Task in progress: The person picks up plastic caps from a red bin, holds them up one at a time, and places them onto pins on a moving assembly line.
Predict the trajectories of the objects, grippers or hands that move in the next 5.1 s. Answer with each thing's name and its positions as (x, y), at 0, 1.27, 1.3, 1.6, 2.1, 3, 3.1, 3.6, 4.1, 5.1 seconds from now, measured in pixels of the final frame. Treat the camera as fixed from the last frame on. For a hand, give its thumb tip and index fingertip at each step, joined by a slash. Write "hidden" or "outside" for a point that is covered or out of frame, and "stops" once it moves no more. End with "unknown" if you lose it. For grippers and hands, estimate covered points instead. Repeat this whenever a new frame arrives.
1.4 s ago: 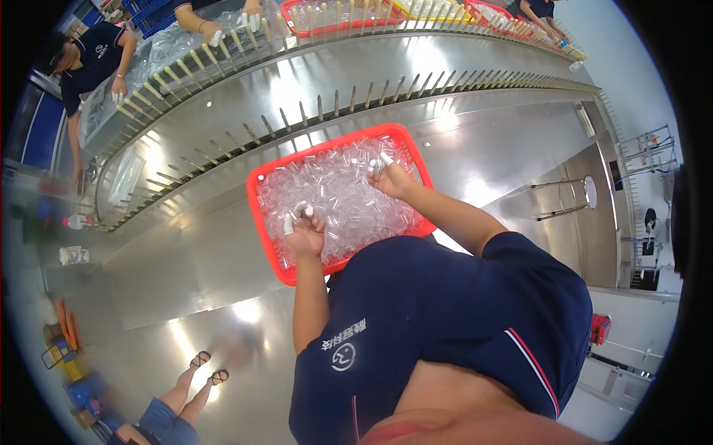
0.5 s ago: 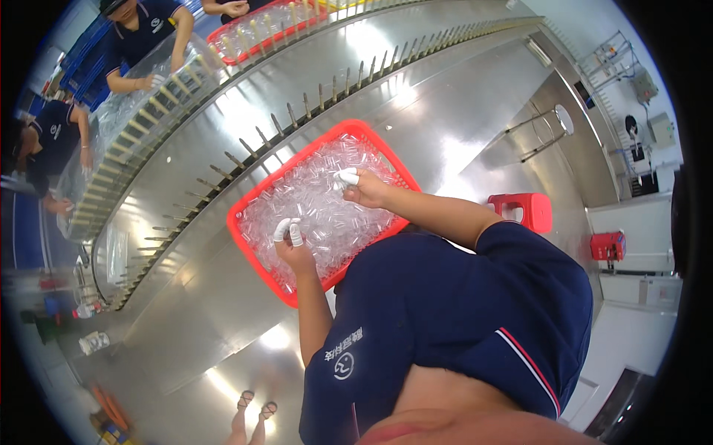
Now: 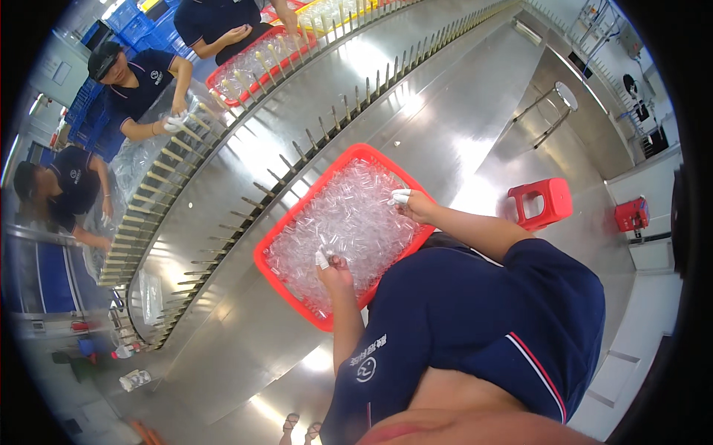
red plastic bin of clear caps: (343, 231) (368, 210) (368, 207) (375, 199) (384, 185) (397, 162) (396, 161) (394, 155) (391, 149) (411, 171)
clear plastic cap: hidden hidden hidden hidden hidden hidden hidden hidden (320, 236) (177, 229)
left hand: (318, 253)/(322, 250) (344, 279)/(336, 283) (348, 277)/(339, 281) (362, 264)/(355, 264) (367, 251)/(362, 250) (384, 225)/(377, 225) (384, 221)/(377, 222) (377, 210)/(369, 212) (315, 239)/(315, 238) (176, 222)/(169, 231)
right hand: (395, 196)/(390, 194) (419, 183)/(415, 175) (423, 184)/(417, 177) (428, 175)/(425, 168) (433, 162)/(427, 157) (443, 143)/(437, 139) (442, 141)/(437, 137) (437, 134)/(431, 131) (432, 128)/(427, 123) (497, 120)/(496, 118)

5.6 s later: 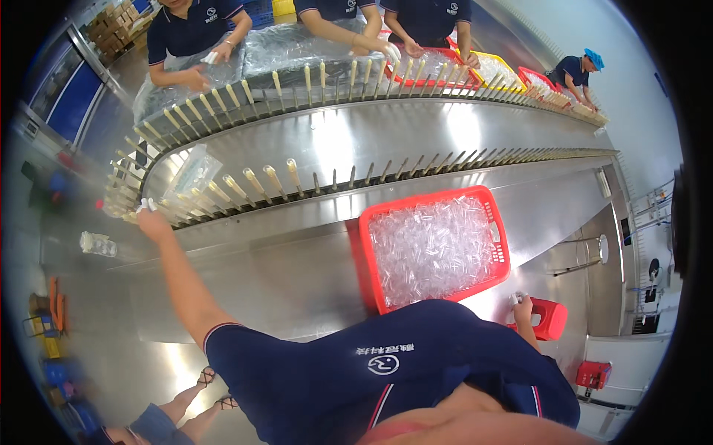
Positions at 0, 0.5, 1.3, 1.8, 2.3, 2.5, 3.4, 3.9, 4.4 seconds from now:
red plastic bin of clear caps: (435, 247) (435, 247) (435, 247) (435, 247) (435, 247) (435, 247) (513, 219) (521, 215) (526, 210)
left hand: (150, 201)/(145, 203) (184, 194)/(179, 193) (351, 267)/(346, 264) (288, 260)/(288, 260) (241, 224)/(235, 226) (310, 250)/(308, 251) (494, 256)/(488, 251) (500, 248)/(493, 244) (503, 246)/(497, 242)
right hand: (512, 297)/(515, 294) (504, 289)/(507, 286) (512, 272)/(514, 269) (519, 263)/(520, 259) (526, 259)/(528, 256) (529, 263)/(530, 261) (536, 239)/(537, 236) (541, 236)/(539, 231) (546, 232)/(543, 229)

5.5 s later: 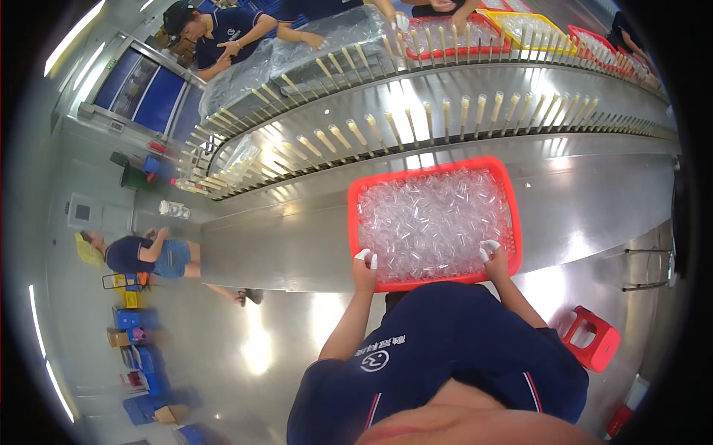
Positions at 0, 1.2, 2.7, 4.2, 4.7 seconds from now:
red plastic bin of clear caps: (432, 222) (431, 221) (472, 222) stops
left hand: (376, 256)/(369, 250) (367, 253)/(360, 246) (217, 177)/(213, 173) (364, 129)/(365, 124) (405, 120)/(406, 113)
right hand: (480, 251)/(485, 243) (474, 250)/(479, 245) (440, 256)/(448, 247) (481, 247)/(486, 238) (511, 234)/(513, 224)

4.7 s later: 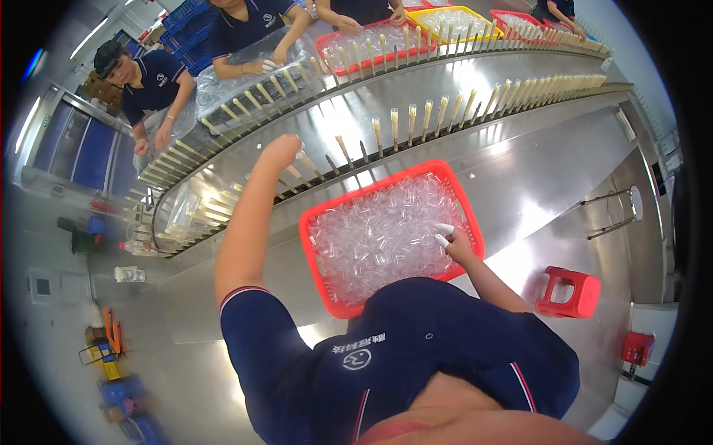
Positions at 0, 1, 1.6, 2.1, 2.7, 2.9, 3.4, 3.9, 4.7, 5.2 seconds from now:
clear plastic cap: hidden (400, 199) (338, 177) (312, 140) hidden hidden hidden hidden hidden hidden
clear plastic cap: hidden hidden hidden hidden hidden hidden (459, 108) (430, 95) hidden hidden
left hand: (301, 156)/(301, 149) (407, 206)/(395, 197) (345, 180)/(338, 171) (315, 145)/(309, 140) (372, 102)/(364, 95) (392, 131)/(383, 123) (423, 168)/(423, 158) (423, 177)/(424, 166) (394, 179)/(400, 182) (380, 188)/(387, 191)
right hand: (436, 238)/(437, 227) (412, 207)/(406, 196) (450, 220)/(445, 216) (455, 193)/(449, 189) (478, 136)/(476, 133) (489, 146)/(485, 150) (460, 108)/(457, 103) (438, 94)/(430, 92) (397, 152)/(392, 145) (423, 157)/(421, 155)

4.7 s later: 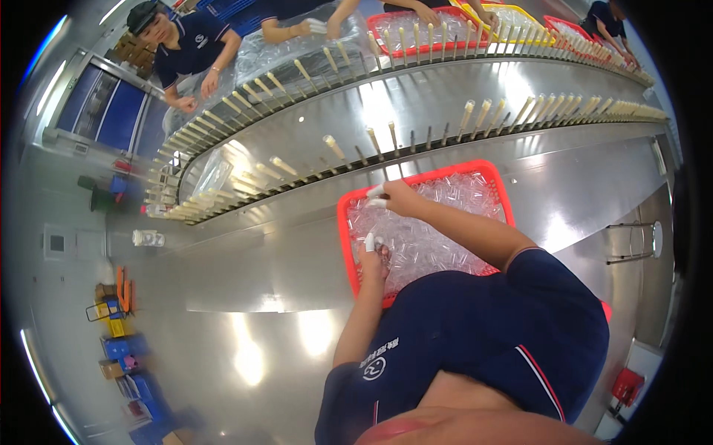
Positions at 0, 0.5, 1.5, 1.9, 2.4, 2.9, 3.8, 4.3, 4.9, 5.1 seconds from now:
clear plastic cap: hidden hidden hidden hidden (325, 209) (279, 216) (240, 202) (227, 206) (221, 211) (207, 209)
left hand: (369, 234)/(375, 239) (350, 244)/(358, 248) (349, 256)/(350, 248) (336, 244)/(342, 242) (293, 240)/(302, 240) (275, 257)/(282, 256) (252, 244)/(257, 243) (262, 248)/(266, 245) (258, 271)/(260, 271) (249, 263)/(252, 262)
right hand: (374, 203)/(370, 194) (408, 212)/(406, 208) (356, 228)/(356, 223) (353, 216)/(351, 216) (328, 207)/(327, 205) (280, 215)/(280, 212) (242, 203)/(242, 198) (228, 204)/(228, 202) (223, 209)/(224, 206) (207, 208)/(209, 204)

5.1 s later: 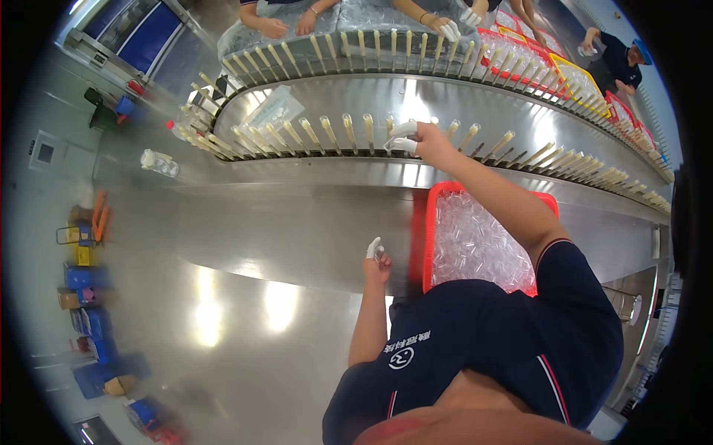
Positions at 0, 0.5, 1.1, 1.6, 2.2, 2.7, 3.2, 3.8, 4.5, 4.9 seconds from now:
clear plastic cap: (389, 144) (449, 193) hidden hidden hidden hidden hidden hidden hidden hidden
clear plastic cap: hidden hidden hidden hidden (428, 243) (465, 227) (499, 213) (542, 218) (584, 236) (574, 188)
left hand: (373, 242)/(377, 241) (277, 210)/(275, 206) (277, 172)/(270, 167) (326, 191)/(319, 188) (420, 247)/(426, 247) (463, 231)/(461, 230) (500, 219)/(494, 215) (541, 220)/(539, 219) (585, 234)/(584, 233) (576, 192)/(572, 186)
right hand: (397, 143)/(393, 137) (455, 196)/(449, 190) (528, 228)/(525, 225) (550, 244)/(549, 242) (567, 241)/(565, 239) (577, 239)/(575, 236) (587, 238)/(585, 236) (597, 237)/(595, 234) (607, 237)/(605, 235) (616, 227)/(614, 225)

